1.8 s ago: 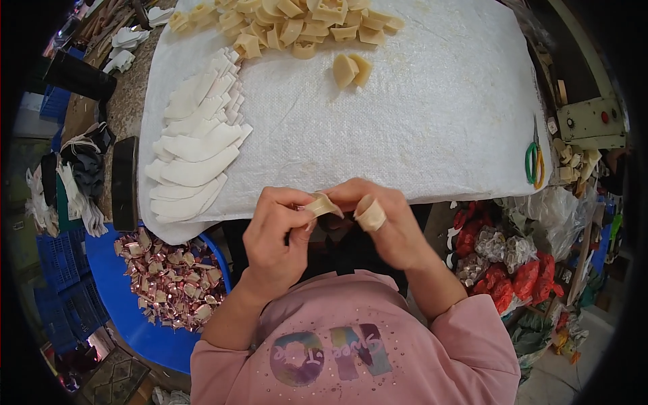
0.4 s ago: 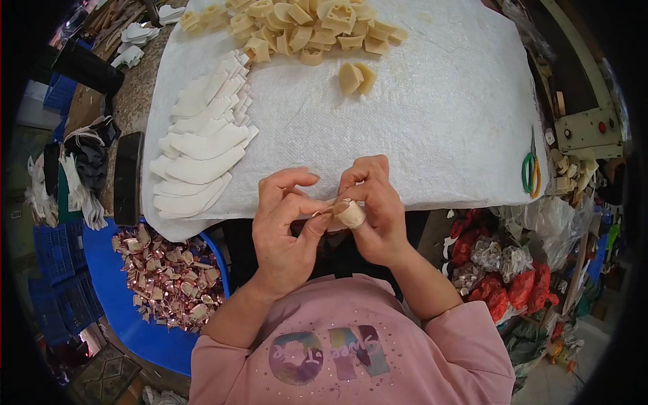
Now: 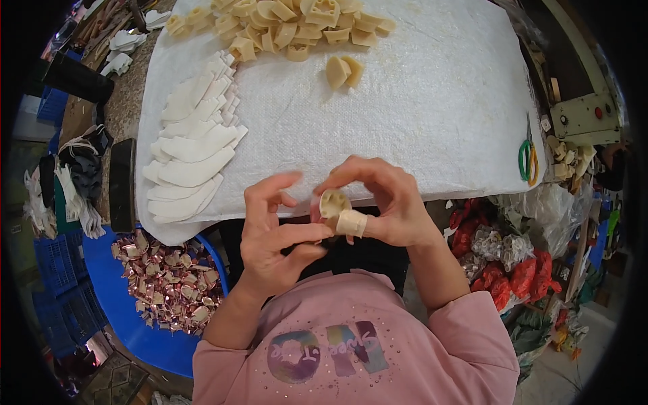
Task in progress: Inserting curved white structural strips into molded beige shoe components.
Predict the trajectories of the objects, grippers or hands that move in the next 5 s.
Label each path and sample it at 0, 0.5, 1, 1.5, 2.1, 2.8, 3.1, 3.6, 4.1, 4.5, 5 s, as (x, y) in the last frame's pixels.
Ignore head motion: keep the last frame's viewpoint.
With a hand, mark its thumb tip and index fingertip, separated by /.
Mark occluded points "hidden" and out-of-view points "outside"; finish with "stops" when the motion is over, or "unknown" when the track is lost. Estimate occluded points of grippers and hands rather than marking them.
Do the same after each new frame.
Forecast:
beige molded shoe heel: (333, 206) (318, 218) (320, 224) (306, 208) (312, 200) (318, 212) (319, 204) (299, 193) (301, 208) (319, 218) (303, 203)
curved white strip with metallic pink face: (321, 207) (308, 203) (308, 214) (296, 201) (321, 206) (316, 195) (320, 185) (309, 180) (299, 192) (319, 204) (302, 190)
left hand: (324, 237)/(324, 221) (301, 218)/(311, 176) (301, 223)/(305, 176) (292, 207)/(290, 167) (331, 219)/(308, 173) (330, 215)/(310, 191) (334, 203)/(308, 186) (317, 198)/(299, 180) (268, 188)/(326, 211) (291, 193)/(323, 241) (278, 190)/(318, 165)
right hand: (336, 215)/(330, 174) (323, 212)/(316, 186) (315, 218)/(296, 211) (319, 213)/(294, 185) (326, 199)/(323, 184) (333, 188)/(318, 192) (328, 179)/(309, 180) (332, 184)/(314, 166) (321, 199)/(304, 182) (325, 192)/(313, 189) (481, 154)/(480, 142)

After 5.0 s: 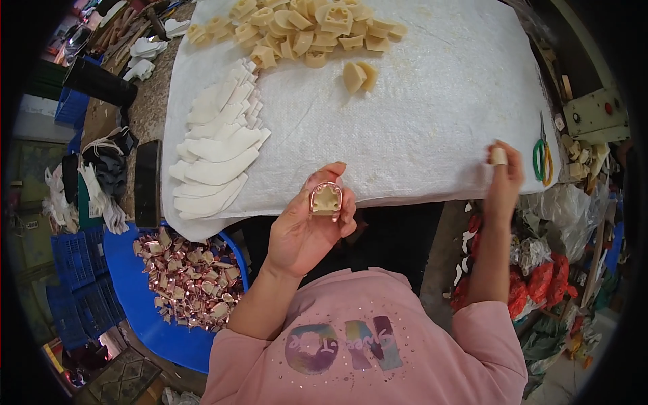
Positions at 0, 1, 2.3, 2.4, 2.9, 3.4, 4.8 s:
beige molded shoe heel: (325, 199) (299, 198) (308, 204) (309, 204) (312, 206) (317, 227) hidden
curved white strip with metallic pink face: (324, 187) (285, 193) (293, 198) (294, 198) (297, 202) (301, 220) hidden
green and yellow handled scissors: (543, 154) (544, 148) (373, 206) (374, 205) (377, 203) (384, 214) (543, 166)
left hand: (301, 187)/(339, 164) (280, 204)/(297, 162) (307, 223)/(302, 174) (306, 221)/(302, 175) (298, 219)/(311, 177) (298, 234)/(324, 193) (206, 213)/(200, 194)
right hand: (497, 154)/(496, 143) (542, 162)/(555, 143) (392, 227)/(394, 183) (392, 225)/(393, 181) (403, 214)/(395, 179) (400, 224)/(397, 190) (292, 138)/(281, 121)

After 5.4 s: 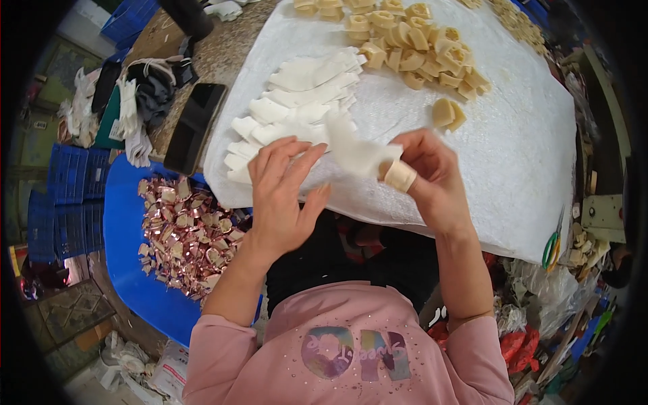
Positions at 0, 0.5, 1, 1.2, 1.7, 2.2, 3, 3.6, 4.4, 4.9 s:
curved white strip with metallic pink face: (356, 154) (353, 174) (368, 180) (370, 184) (368, 186) (391, 194) (386, 195) (388, 205) (398, 221) (418, 201)
beige molded shoe heel: (456, 116) (456, 116) (478, 141) (440, 181) (453, 186) (419, 220) (404, 208) (403, 200) (412, 226) (411, 219)
left hand: (316, 181)/(320, 151) (348, 161)/(355, 159) (357, 173)/(371, 161) (356, 175)/(374, 167) (356, 182)/(374, 170) (382, 200)/(406, 190) (370, 202)/(378, 189) (376, 211)/(386, 193) (400, 231)/(393, 225) (393, 229)/(403, 231)
right hand: (380, 169)/(386, 152) (452, 144)/(456, 122) (474, 157)/(474, 131) (446, 192)/(436, 172) (450, 199)/(457, 173) (412, 223)/(429, 214) (406, 217)/(415, 207) (400, 217)/(402, 208) (400, 232)/(407, 224) (426, 235)/(440, 213)

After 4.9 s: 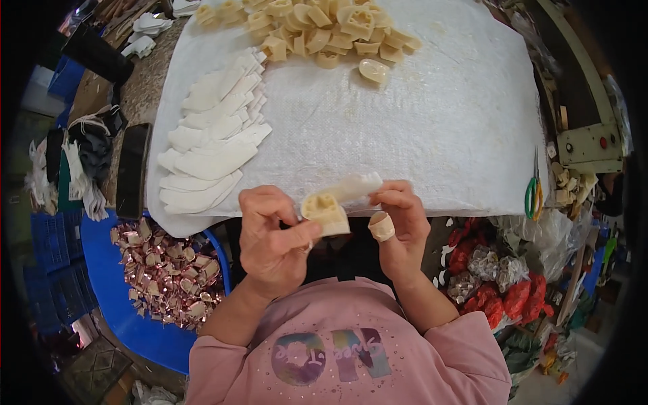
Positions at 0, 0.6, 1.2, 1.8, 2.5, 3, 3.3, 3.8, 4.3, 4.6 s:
curved white strip with metallic pink face: (339, 190) (351, 212) (360, 232) (342, 201) (344, 217) (332, 208) (328, 205) (335, 223) (321, 215) (317, 192)
beige molded shoe heel: (326, 214) (348, 224) (351, 241) (337, 211) (349, 223) (348, 214) (337, 223) (348, 244) (332, 224) (326, 210)
left hand: (323, 225)/(324, 228) (336, 234)/(339, 234) (338, 237)/(330, 245) (332, 218)/(322, 201) (344, 217)/(337, 212) (330, 225)/(332, 180) (330, 221)/(332, 181) (340, 243)/(340, 189) (327, 217)/(318, 175) (264, 203)/(309, 156)
right hand: (364, 222)/(374, 194) (374, 227)/(356, 210) (359, 232)/(345, 199) (358, 213)/(349, 179) (362, 217)/(360, 206) (348, 230)/(349, 185) (332, 241)/(338, 199) (334, 229)/(328, 227) (337, 227)/(322, 195) (352, 206)/(322, 180)

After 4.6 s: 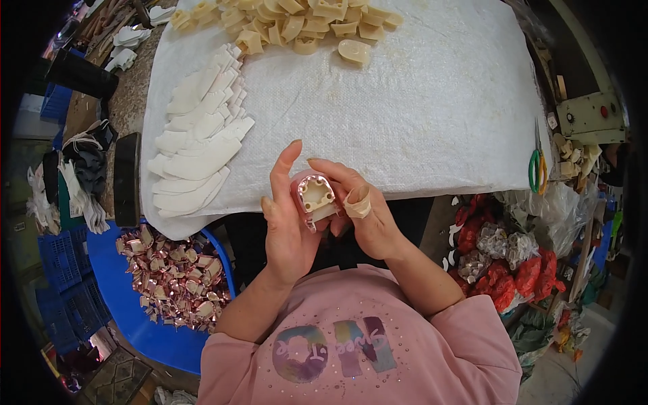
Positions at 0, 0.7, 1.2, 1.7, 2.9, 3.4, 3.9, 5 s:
curved white strip with metallic pink face: (307, 179) (326, 187) (336, 188) (337, 178) hidden hidden hidden hidden
beige molded shoe heel: (317, 197) (333, 202) (338, 207) (333, 200) hidden hidden hidden hidden
curved white strip with metallic pink face: (200, 163) (200, 163) (200, 163) (200, 163) (200, 163) (191, 157) (196, 157) (270, 166)
left hand: (251, 195)/(297, 143) (331, 217)/(322, 176) (344, 214)/(326, 187) (351, 197)/(318, 187) (142, 278)/(122, 281) (222, 199)/(218, 182) (241, 193)/(236, 168) (270, 174)/(280, 147)
right hand: (343, 191)/(312, 166) (351, 172)/(339, 181) (350, 183)/(335, 183) (362, 175)/(327, 173) (263, 160)/(240, 142) (252, 144)/(235, 141) (250, 138)/(233, 132) (370, 63)/(384, 54)

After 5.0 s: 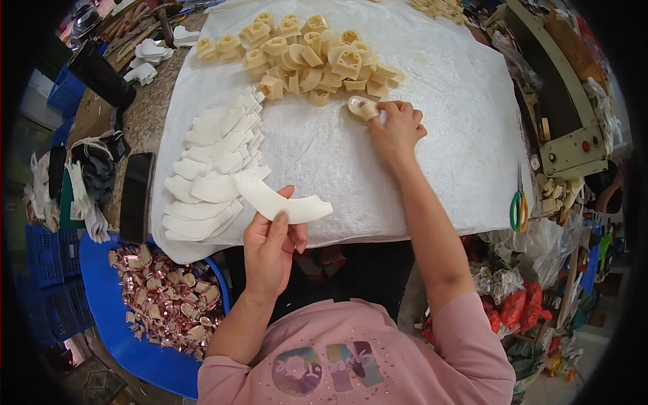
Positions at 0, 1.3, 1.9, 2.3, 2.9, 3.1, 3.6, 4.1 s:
curved white strip with metallic pink face: (282, 208) (300, 232) (299, 228) (305, 237) (316, 245) (318, 250) (309, 240) (332, 234)
beige molded shoe heel: (361, 107) (326, 247) (320, 236) (317, 232) (329, 243) (327, 257) (319, 247) (320, 255)
left hand: (281, 214)/(289, 190) (293, 237)/(318, 219) (282, 236)/(297, 218) (301, 240)/(304, 224) (316, 246)/(312, 228) (326, 252)/(316, 244) (310, 250)/(311, 249) (315, 259)/(314, 262)
right hand: (369, 117)/(382, 108) (337, 240)/(339, 236) (328, 240)/(331, 231) (332, 247)/(327, 241) (327, 251)/(322, 243) (330, 257)/(324, 253) (325, 254)/(321, 245) (355, 236)/(343, 231)

